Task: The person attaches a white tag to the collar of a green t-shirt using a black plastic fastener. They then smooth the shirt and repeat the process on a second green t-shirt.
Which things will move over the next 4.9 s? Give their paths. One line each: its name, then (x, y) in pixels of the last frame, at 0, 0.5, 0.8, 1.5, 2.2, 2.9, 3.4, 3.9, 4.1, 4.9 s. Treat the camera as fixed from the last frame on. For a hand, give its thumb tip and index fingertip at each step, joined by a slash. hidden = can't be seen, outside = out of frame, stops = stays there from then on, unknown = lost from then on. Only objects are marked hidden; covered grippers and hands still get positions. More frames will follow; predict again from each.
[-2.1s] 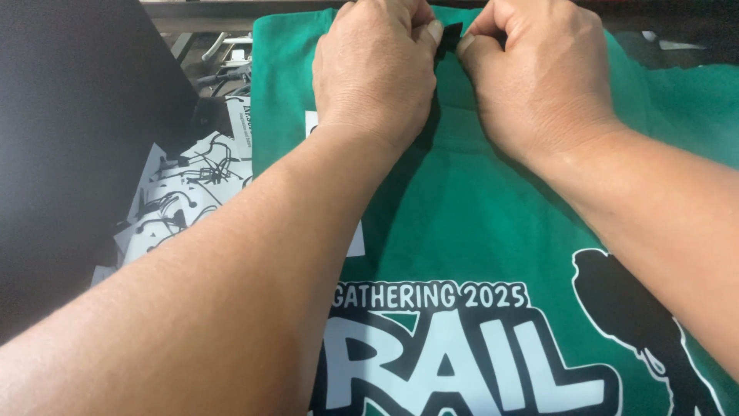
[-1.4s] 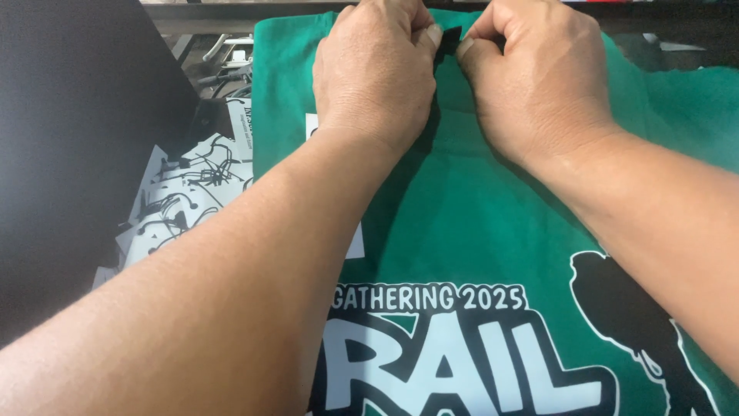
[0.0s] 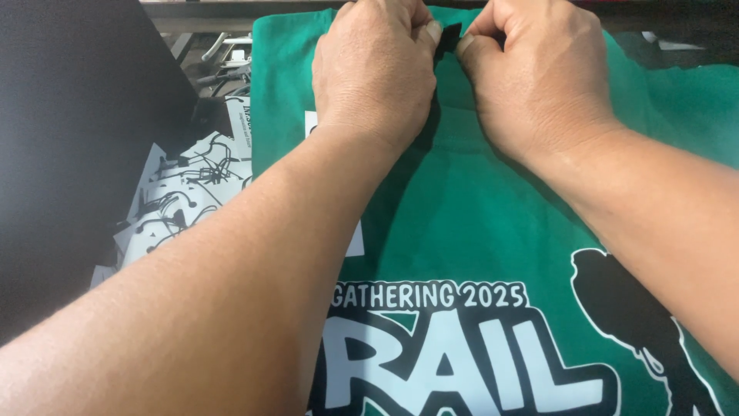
left hand: (429, 27)/(424, 42) (428, 24)/(423, 39) (430, 26)/(422, 39) (431, 27)/(421, 41) (416, 24)/(417, 37) (409, 22)/(410, 36) (420, 19)/(415, 33) (442, 12)/(429, 15) (450, 13)/(434, 17) (414, 11)/(411, 22)
right hand: (473, 47)/(467, 59) (474, 47)/(469, 60) (474, 48)/(469, 61) (478, 48)/(470, 59) (478, 44)/(472, 60) (479, 44)/(474, 61) (465, 36)/(463, 20) (452, 24)/(462, 17) (461, 22)/(470, 23) (493, 46)/(490, 15)

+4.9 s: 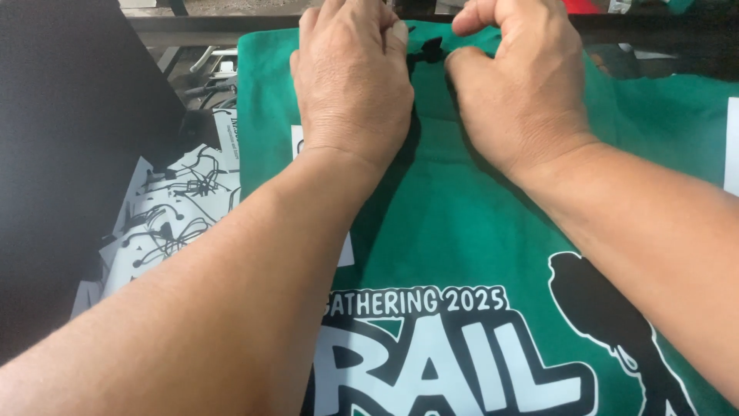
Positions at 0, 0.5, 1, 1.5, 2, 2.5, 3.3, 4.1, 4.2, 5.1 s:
white tag with black fastener: (345, 251) (346, 250) (344, 249) (344, 249) (344, 250) (343, 248) (340, 244) (328, 242) (331, 240) (333, 238)
left hand: (392, 28)/(389, 39) (394, 39)/(394, 48) (397, 47)/(397, 53) (400, 49)/(401, 57) (395, 40)/(401, 50) (409, 45)/(409, 50) (417, 48)/(418, 58) (396, 51)/(398, 60) (401, 44)/(401, 57) (404, 55)/(411, 60)
right hand: (468, 60)/(464, 32) (451, 53)/(461, 68) (451, 50)/(463, 69) (450, 52)/(457, 74) (449, 58)/(454, 73) (449, 56)/(450, 70) (442, 59)/(453, 68) (461, 51)/(456, 63) (460, 50)/(455, 61) (464, 59)/(454, 66)

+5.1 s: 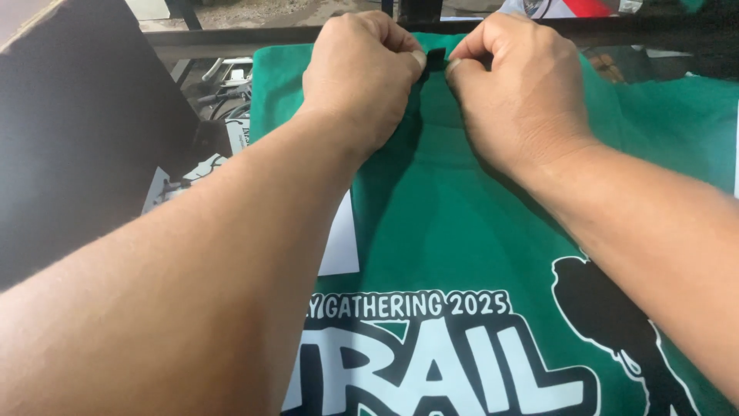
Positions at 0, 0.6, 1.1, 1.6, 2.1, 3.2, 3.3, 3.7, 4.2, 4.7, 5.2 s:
white tag with black fastener: (342, 242) (350, 255) (348, 251) (342, 244) (343, 245) (343, 243) (342, 244) (345, 248) (348, 254) stops
left hand: (409, 63)/(416, 68) (416, 59)/(408, 73) (425, 34)/(404, 74) (414, 62)/(415, 64) (405, 19)/(376, 64) (388, 77)/(389, 78) (397, 83)/(397, 84) (414, 57)/(411, 74) (429, 52)/(419, 71) (422, 63)/(407, 77) (424, 64)/(417, 76)
right hand: (468, 66)/(458, 72) (459, 71)/(459, 86) (472, 66)/(456, 60) (474, 62)/(462, 66) (469, 61)/(459, 64) (473, 65)/(458, 71) (470, 66)/(458, 74) (466, 64)/(461, 75) (460, 65)/(460, 79) (451, 53)/(443, 59) (455, 55)/(453, 77)

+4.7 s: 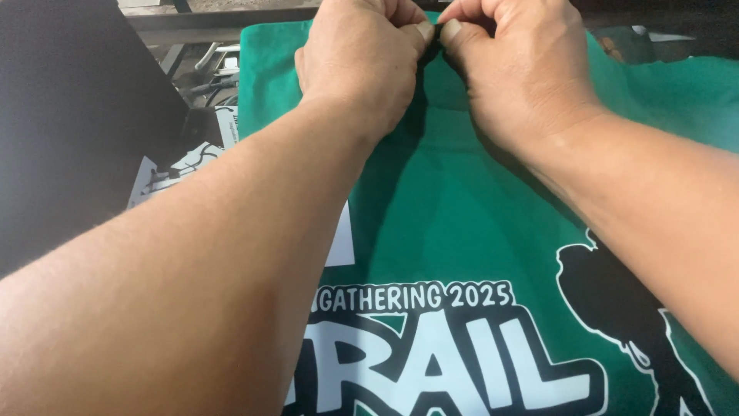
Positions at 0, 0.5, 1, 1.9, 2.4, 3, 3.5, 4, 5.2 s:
green printed t-shirt: (450, 250) (450, 250) (450, 250) (450, 250) (475, 250) (420, 225) (431, 227) (427, 213) (407, 225)
white tag with black fastener: (342, 240) (344, 242) (344, 190) (437, 110) stops
left hand: (419, 40)/(403, 54) (421, 41)/(413, 53) (422, 33)/outside outside/(626, 243) outside/(626, 349) (341, 265)/(370, 239) (382, 274)/(414, 228) (354, 261)/(411, 210) (526, 316)/(549, 323)
right hand: (450, 29)/(441, 36) (453, 31)/(452, 55) outside (655, 277)/(619, 287) outside outside outside/(511, 11) (493, 49)/(522, 28) (539, 84)/outside

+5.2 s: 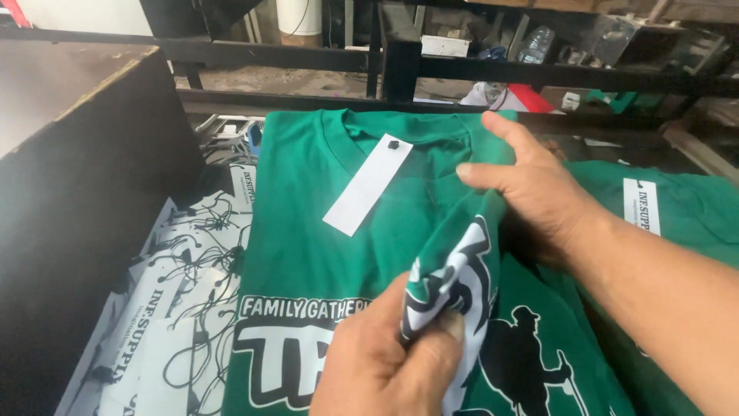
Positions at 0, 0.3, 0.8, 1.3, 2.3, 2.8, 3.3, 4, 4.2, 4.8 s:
green printed t-shirt: (375, 266) (429, 262) (621, 255) outside (738, 270) (672, 283) stops
left hand: (447, 318)/(464, 326) (546, 361)/(555, 259) outside outside outside (536, 235)/(508, 182) (422, 233)/(389, 199) (415, 252)/(394, 223) (415, 272)/(394, 221) (252, 310)/(210, 258)
right hand: (462, 173)/(482, 115) (519, 159)/(522, 84) (659, 164)/(659, 87) outside outside (596, 181)/(595, 141) (459, 230)/(450, 185) (453, 234)/(439, 190) (456, 237)/(444, 191) (405, 284)/(395, 225)

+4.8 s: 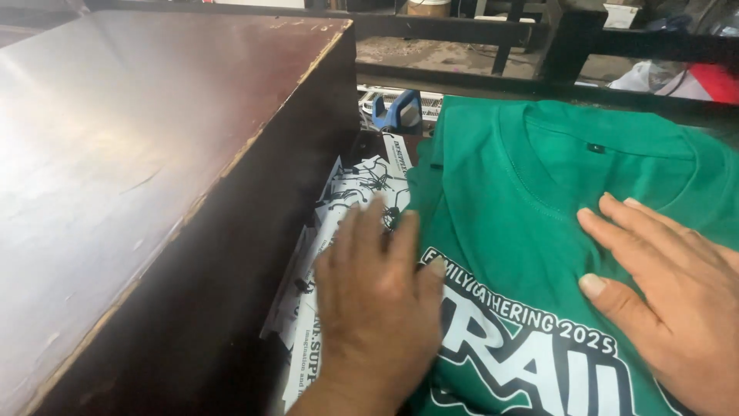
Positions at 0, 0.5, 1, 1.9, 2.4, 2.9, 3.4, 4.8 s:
white tag with black fastener: hidden hidden hidden hidden hidden (347, 244) (360, 239) (388, 223)
left hand: (439, 266)/(411, 213) (378, 248)/(362, 215) (345, 286)/(339, 251) (385, 199)/(364, 193) (367, 212)/(364, 195) (367, 212)/(345, 221) (379, 205)/(366, 187) (415, 152)/(421, 172)
right hand: (592, 277)/(585, 216) (590, 276)/(584, 213) (589, 277)/(580, 214) (593, 280)/(585, 218) (592, 280)/(591, 221) (602, 282)/(610, 221) (611, 287)/(618, 222) (597, 282)/(592, 227)

